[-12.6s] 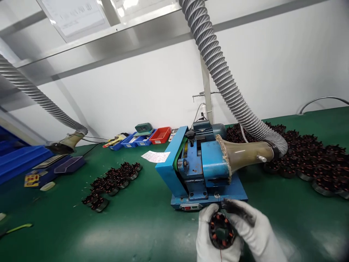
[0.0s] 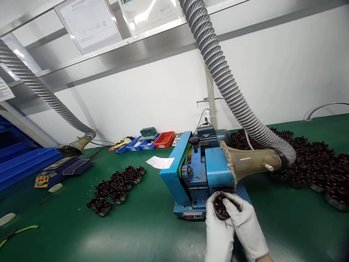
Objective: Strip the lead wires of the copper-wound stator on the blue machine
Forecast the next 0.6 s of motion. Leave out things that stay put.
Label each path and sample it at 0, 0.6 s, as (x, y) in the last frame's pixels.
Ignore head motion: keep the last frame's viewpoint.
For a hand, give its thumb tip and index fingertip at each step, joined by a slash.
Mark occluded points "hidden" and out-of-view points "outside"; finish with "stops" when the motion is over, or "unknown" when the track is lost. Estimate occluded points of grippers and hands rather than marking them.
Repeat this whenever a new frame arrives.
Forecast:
black copper-wound stator: (221, 206) (223, 214)
right hand: (221, 196)/(218, 193) (223, 205)/(219, 201)

